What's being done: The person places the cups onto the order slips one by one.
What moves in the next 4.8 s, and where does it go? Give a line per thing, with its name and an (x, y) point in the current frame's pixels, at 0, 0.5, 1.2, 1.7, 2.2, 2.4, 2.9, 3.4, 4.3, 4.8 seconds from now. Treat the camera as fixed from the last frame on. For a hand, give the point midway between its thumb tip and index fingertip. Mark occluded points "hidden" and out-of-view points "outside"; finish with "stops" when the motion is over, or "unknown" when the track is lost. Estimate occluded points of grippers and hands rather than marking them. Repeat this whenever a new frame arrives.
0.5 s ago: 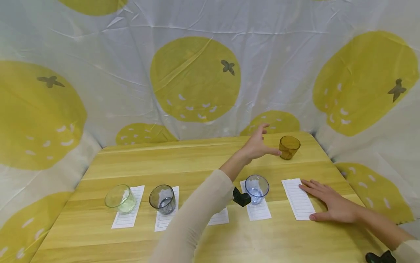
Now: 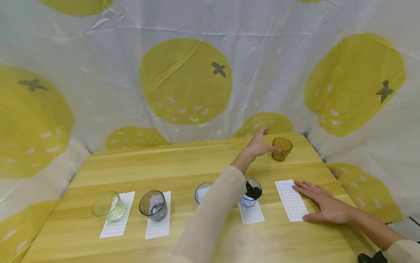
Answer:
amber glass cup: (282, 148) (282, 148) (283, 149) (286, 145) (288, 143) (288, 147) (286, 152) (291, 164) (296, 188) (294, 188)
left hand: (273, 139) (277, 143) (280, 148) (284, 144) (285, 141) (286, 145) (284, 150) (287, 164) (293, 190) (293, 189)

